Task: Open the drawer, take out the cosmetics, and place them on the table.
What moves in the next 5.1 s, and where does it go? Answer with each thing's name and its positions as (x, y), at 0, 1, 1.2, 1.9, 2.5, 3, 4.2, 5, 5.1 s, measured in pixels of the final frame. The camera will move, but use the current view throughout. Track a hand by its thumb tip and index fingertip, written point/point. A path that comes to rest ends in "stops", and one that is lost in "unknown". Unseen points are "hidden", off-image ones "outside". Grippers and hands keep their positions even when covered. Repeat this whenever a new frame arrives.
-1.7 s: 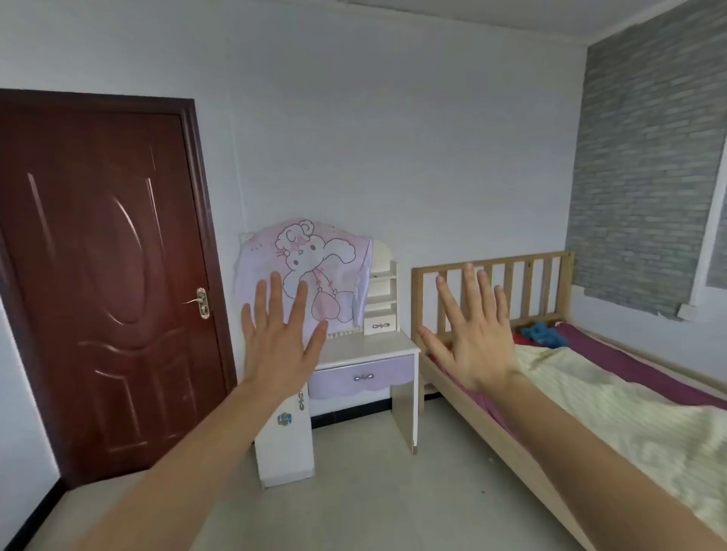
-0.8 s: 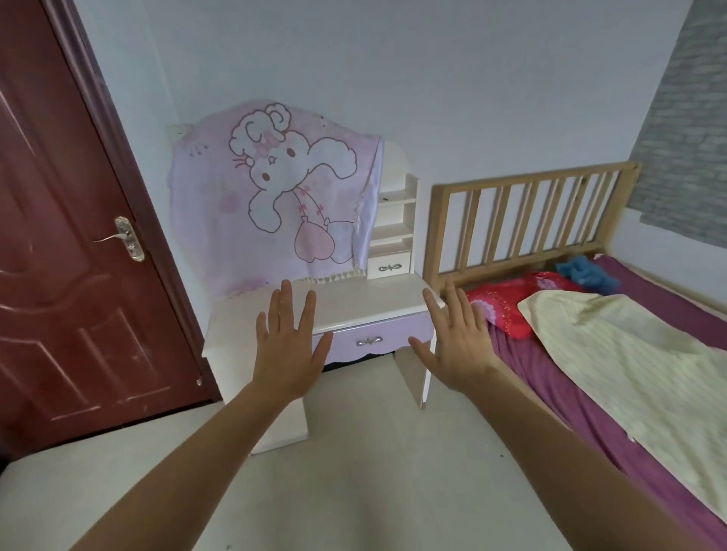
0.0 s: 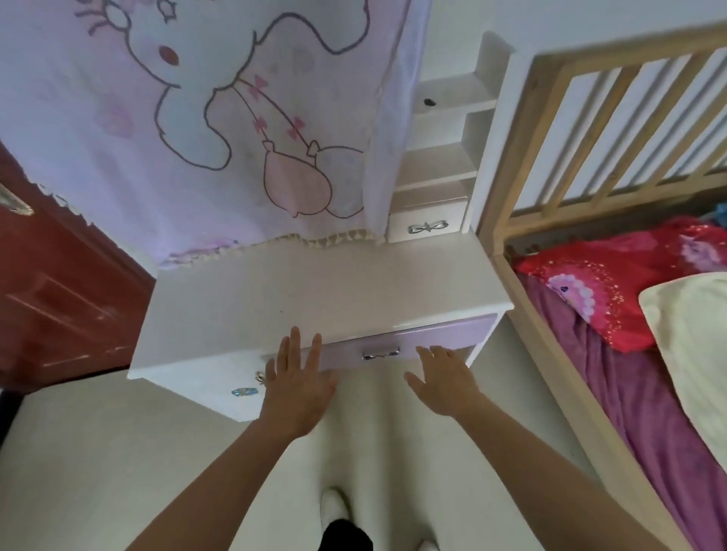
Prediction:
wide drawer with lilac front: (382, 349) (388, 351) (389, 352) (397, 376) (405, 392) (398, 379) (393, 406) stops
beige foundation bottle with round black cap: hidden hidden hidden (310, 367) (310, 367) (310, 367) (317, 380) (276, 363) (258, 351)
brown rectangular foundation bottle with black cap: hidden hidden hidden (391, 364) (391, 364) (391, 364) (383, 393) (349, 367) (334, 355)
left hand: (336, 374)/(315, 333) (345, 339)/(331, 313) (345, 338)/(331, 312) (355, 411)/(342, 413) (363, 456)/(355, 456) (347, 414)/(340, 411) (318, 399)/(316, 374) (279, 377)/(271, 364) (263, 356)/(256, 362)
right hand: (409, 371)/(421, 345) (380, 356)/(377, 358) (385, 365)/(378, 364) (395, 410)/(390, 409) (402, 452)/(397, 445) (386, 419)/(386, 417) (389, 398)/(381, 382) (352, 376)/(353, 368) (339, 366)/(341, 361)

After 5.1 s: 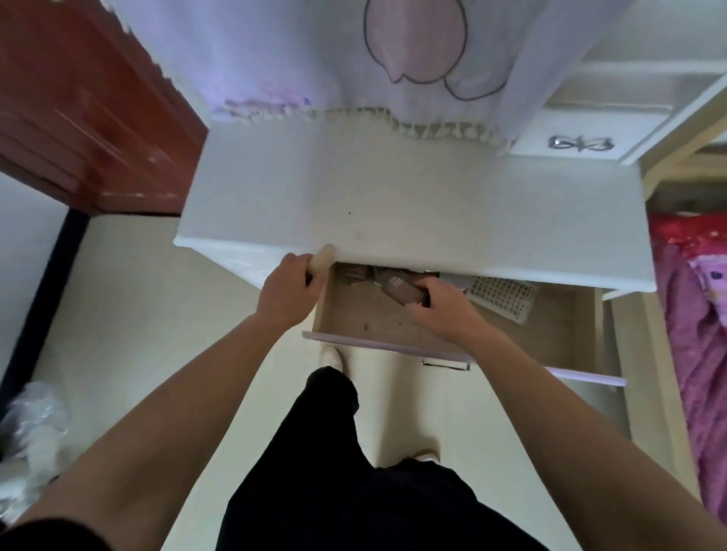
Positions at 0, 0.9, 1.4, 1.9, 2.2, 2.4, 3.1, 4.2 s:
beige foundation bottle with round black cap: (318, 264) (245, 106) (252, 116) stops
brown rectangular foundation bottle with black cap: (406, 290) (297, 111) (289, 117) stops
square mirrored compact: (393, 280) (393, 280) (393, 280) (393, 280) (393, 280) (393, 280) (397, 301) (274, 175)
round white powder jar: (457, 281) (457, 281) (457, 281) (457, 281) (457, 281) (454, 288) (447, 313) (336, 184)
left hand: (323, 270)/(313, 272) (254, 110)/(247, 104) (256, 141)/(237, 118) (338, 237)/(333, 226) (392, 299)/(394, 289) (394, 308)/(396, 281) (385, 327)/(400, 290) (281, 187)/(270, 170)
right hand: (411, 308)/(413, 299) (280, 112)/(294, 93) (312, 142)/(330, 123) (421, 257)/(419, 255) (450, 318)/(449, 306) (444, 314)/(448, 281) (455, 332)/(443, 303) (332, 199)/(343, 159)

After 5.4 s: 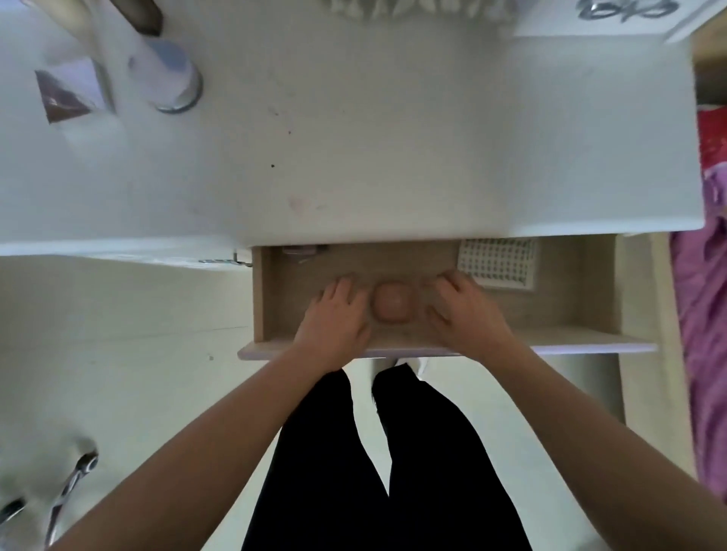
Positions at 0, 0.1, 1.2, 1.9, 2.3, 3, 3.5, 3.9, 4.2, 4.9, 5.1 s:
pink rounded compact: (394, 302) (394, 302) (376, 300) (154, 203) (103, 153) (71, 123) (55, 121) stops
clear false eyelash box: (498, 262) (498, 262) (442, 291) (311, 208) (260, 70) (177, 53) stops
stack of small clear eyeshadow palettes: (302, 251) (302, 251) (302, 251) (302, 251) (302, 251) (302, 251) (302, 251) (302, 251) (302, 251) (322, 265) (341, 292)
white oval bottle with gold cap: hidden hidden hidden hidden hidden hidden hidden (390, 243) (390, 243) (394, 300) (402, 298)
left hand: (367, 325)/(363, 292) (392, 321)/(387, 272) (394, 327)/(370, 276) (185, 222)/(120, 170) (115, 172)/(66, 122) (90, 141)/(31, 95) (249, 275)/(230, 258) (349, 365)/(332, 343) (345, 371)/(337, 345) (334, 285)/(320, 240) (345, 308)/(351, 280)
right hand: (434, 313)/(431, 290) (464, 316)/(469, 272) (462, 335)/(456, 275) (313, 266)/(329, 185) (217, 99)/(276, 55) (170, 106)/(204, 53) (329, 275)/(334, 273) (388, 370)/(388, 348) (379, 368)/(383, 345) (405, 314)/(390, 282) (410, 315)/(404, 277)

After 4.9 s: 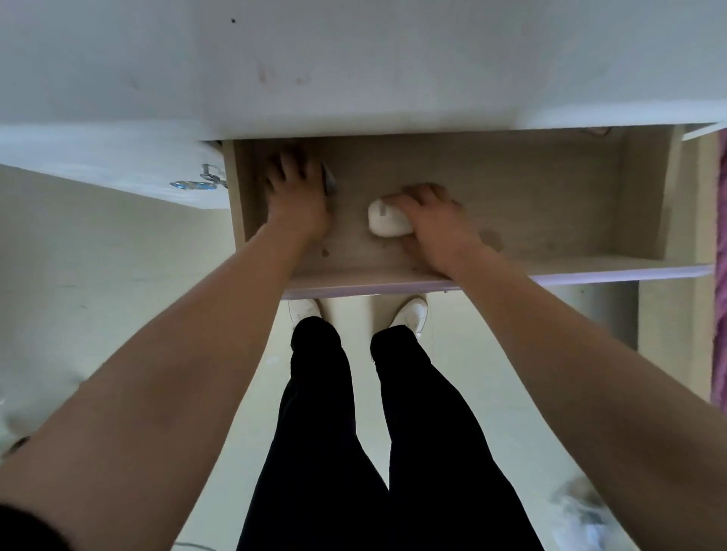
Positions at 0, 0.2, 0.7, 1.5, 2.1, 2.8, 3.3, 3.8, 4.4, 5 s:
stack of small clear eyeshadow palettes: (309, 178) (332, 212) (322, 202) outside outside outside stops
white oval bottle with gold cap: (394, 217) (403, 216) (404, 217) outside outside outside stops
brown contour palette: hidden hidden hidden hidden hidden hidden (607, 141) (548, 168) (507, 201) (512, 159)
left hand: (324, 204)/(306, 149) (337, 232)/(344, 199) (333, 239)/(330, 178) (98, 10)/outside (29, 6)/outside (392, 138)/(372, 80) (441, 244)/(440, 195) (461, 182)/(427, 131) (409, 183)/(361, 129) (354, 167)/(324, 117)
right hand: (407, 238)/(389, 201) (412, 240)/(406, 196) (404, 246)/(411, 199) (175, 25)/outside (112, 2)/outside (468, 144)/(474, 161) (561, 188)/(586, 142) (533, 212)/(534, 161) (512, 209)/(518, 163) (510, 164)/(506, 154)

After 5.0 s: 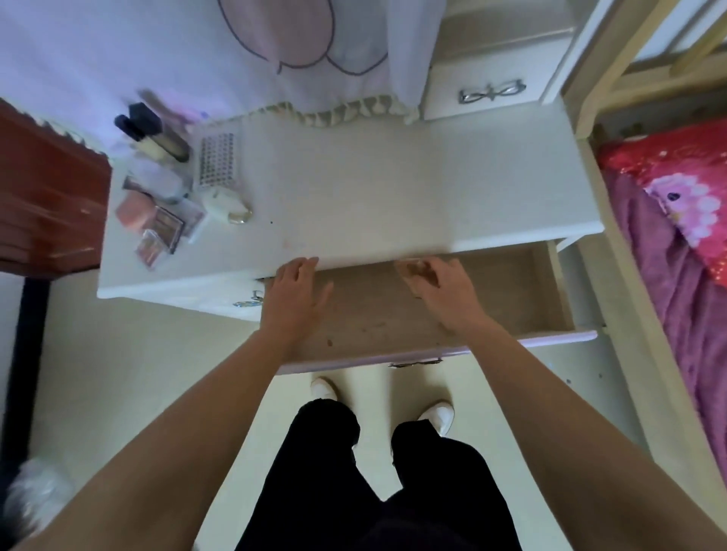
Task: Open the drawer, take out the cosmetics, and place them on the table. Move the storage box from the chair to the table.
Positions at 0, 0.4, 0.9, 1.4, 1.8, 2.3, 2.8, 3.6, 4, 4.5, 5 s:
wide drawer with lilac front: (418, 312) (418, 312) (418, 312) (418, 312) (418, 312) (412, 313) (411, 313) (404, 280) (404, 257) (396, 256) (396, 256)
brown contour palette: (416, 274) (340, 228) (246, 154) (210, 158) (210, 158) (210, 158) (210, 158) (210, 158) (210, 158) (210, 158) hidden
left hand: (328, 286)/(313, 262) (230, 258)/(221, 241) (199, 269)/(216, 255) (204, 261)/(216, 240) (292, 308)/(276, 276) (350, 361)/(344, 297) (354, 353)/(361, 289) (338, 308)/(337, 249) (328, 278)/(337, 236) (360, 101)/(353, 60) unknown
right hand: (411, 277)/(415, 271) (344, 224)/(351, 216) (245, 148)/(259, 144) (264, 182)/(265, 167) (368, 280)/(382, 263) unknown

